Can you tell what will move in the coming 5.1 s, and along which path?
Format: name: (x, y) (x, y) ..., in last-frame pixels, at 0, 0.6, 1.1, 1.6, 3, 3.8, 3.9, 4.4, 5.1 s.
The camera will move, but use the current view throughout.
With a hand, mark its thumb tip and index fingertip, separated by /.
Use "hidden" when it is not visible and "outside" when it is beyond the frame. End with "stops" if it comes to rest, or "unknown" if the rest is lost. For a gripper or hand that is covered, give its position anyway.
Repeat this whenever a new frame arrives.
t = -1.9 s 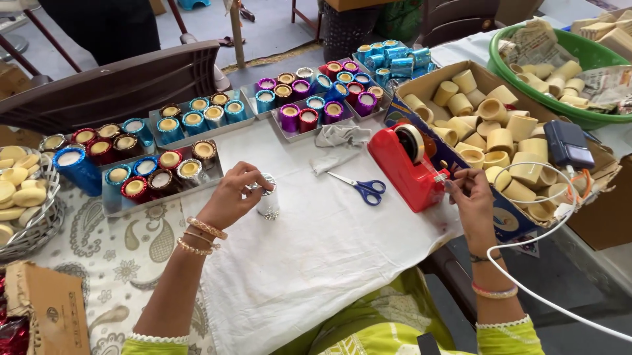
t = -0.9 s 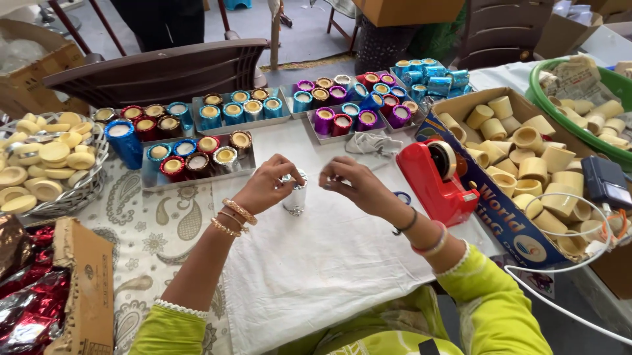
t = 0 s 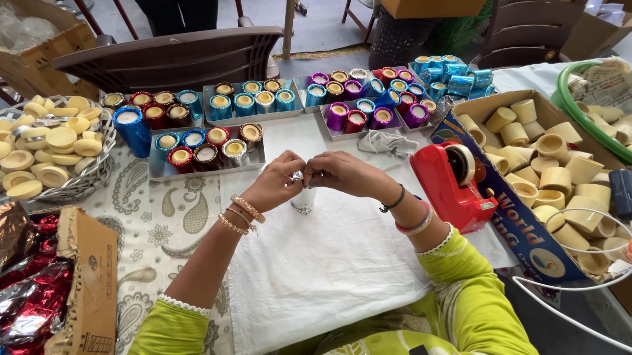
silver foil-wrapped cylinder: (302, 195) (304, 194) (306, 195) (307, 194) (310, 191) (312, 191) (309, 185) (307, 179) (302, 175)
left hand: (305, 183)/(307, 179) (304, 182)/(306, 169) (311, 186)/(308, 168) (311, 185)/(309, 166) (312, 184)/(310, 162) (311, 200)/(312, 168) (316, 193)/(305, 164) (315, 193)/(301, 164) (314, 196)/(296, 154)
right hand: (310, 186)/(309, 182) (307, 188)/(312, 170) (309, 188)/(312, 173) (311, 189)/(308, 172) (315, 178)/(318, 168) (319, 167)/(316, 164) (319, 162)/(314, 155) (318, 181)/(307, 157) (315, 186)/(302, 158)

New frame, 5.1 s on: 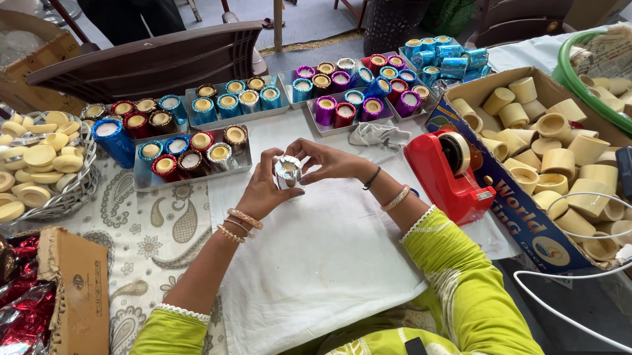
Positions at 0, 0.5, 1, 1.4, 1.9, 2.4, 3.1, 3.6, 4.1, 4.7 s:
left hand: (302, 193)/(280, 152) (281, 182)/(278, 164) (288, 184)/(286, 175) (287, 183)/(288, 174) (287, 181)/(286, 173) (284, 177)/(283, 163) (286, 177)/(287, 167) (286, 179)/(290, 169) stops
right hand: (302, 184)/(287, 157) (306, 174)/(295, 156) (300, 179)/(294, 169) (295, 176)/(292, 167) (291, 173)/(291, 154) (286, 169)/(288, 163) (299, 171)/(290, 163) (295, 174)/(292, 165) (289, 173)/(286, 166) (289, 161)/(284, 153)

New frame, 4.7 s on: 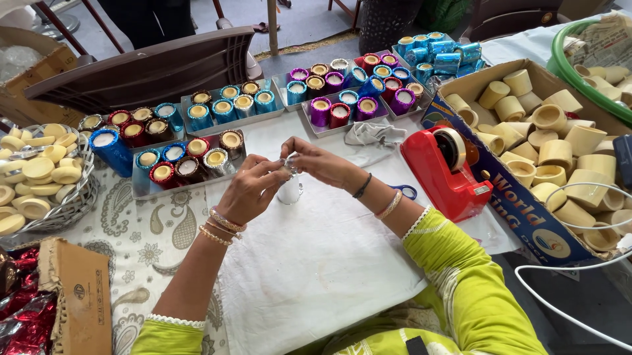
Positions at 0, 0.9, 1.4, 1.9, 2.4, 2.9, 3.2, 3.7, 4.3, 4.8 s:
right hand: (289, 163)/(284, 155) (300, 164)/(290, 158) (295, 171)/(287, 157) (289, 173)/(284, 156) (288, 175)/(284, 154) (286, 176)/(282, 147) (288, 170)/(284, 145) (361, 157)/(360, 138) (476, 172)/(478, 169) (475, 176)/(480, 173)

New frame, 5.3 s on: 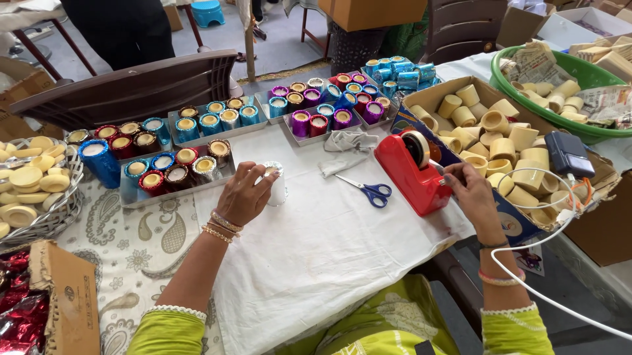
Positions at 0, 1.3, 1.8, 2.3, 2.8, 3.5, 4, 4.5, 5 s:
silver foil-wrapped cylinder: (275, 184) (274, 186) (273, 189) (272, 186) (272, 184) (272, 180) (248, 164) (263, 155) (275, 170)
left hand: (272, 184)/(276, 174) (268, 186)/(274, 177) (272, 186)/(271, 175) (270, 186)/(272, 174) (273, 176)/(263, 161) (285, 187)/(269, 158) (229, 156)/(229, 147) (234, 164)/(250, 166) (266, 172)/(260, 164)
right hand: (446, 175)/(448, 173) (302, 172)/(301, 169) (279, 179)/(276, 176) (275, 178)/(268, 161) (276, 177)/(267, 157) (273, 168)/(269, 159) (283, 169)/(264, 144) (264, 171)/(259, 141) (282, 181)/(266, 154)

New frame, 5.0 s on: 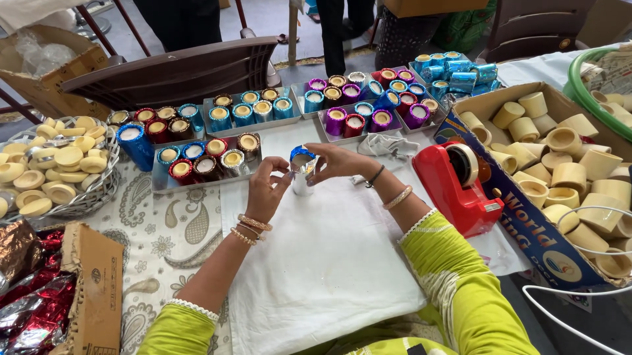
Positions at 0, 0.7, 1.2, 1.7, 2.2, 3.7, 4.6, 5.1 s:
silver foil-wrapped cylinder: (302, 172) (301, 178) (299, 184) (299, 183) (296, 187) (294, 186) stops
left hand: (292, 174)/(287, 164) (298, 182)/(293, 172) (294, 184)/(286, 171) (299, 187)/(298, 177) (293, 189)/(291, 180) (291, 184)/(285, 177) stops
right hand: (308, 184)/(294, 154) (314, 170)/(305, 152) (302, 173)/(303, 168) (306, 150)/(307, 148) (296, 164)/(299, 158) (306, 168)/(297, 162) (302, 182)/(289, 166) (296, 173)/(294, 165)

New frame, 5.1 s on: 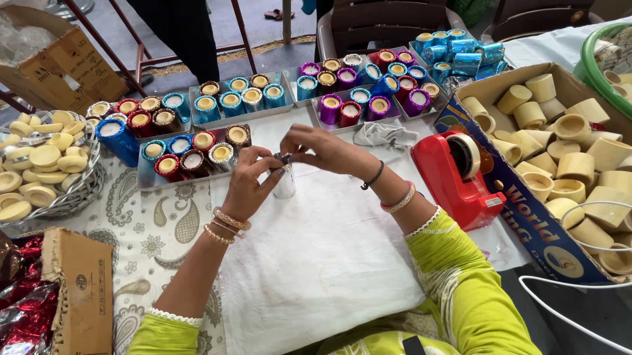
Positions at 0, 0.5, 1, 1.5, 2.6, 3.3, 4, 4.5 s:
left hand: (281, 173)/(280, 166) (279, 173)/(277, 167) (291, 179)/(282, 173) (291, 176)/(284, 167) (289, 179)/(289, 170) (291, 178)/(293, 168) (292, 179)/(291, 173) (286, 176)/(286, 167)
right hand: (289, 162)/(286, 153) (290, 172)/(285, 166) (289, 179)/(285, 169) (287, 174)/(282, 158) (284, 162)/(278, 146) (288, 159)/(292, 144) (290, 163)/(294, 156) (297, 140)/(299, 136)

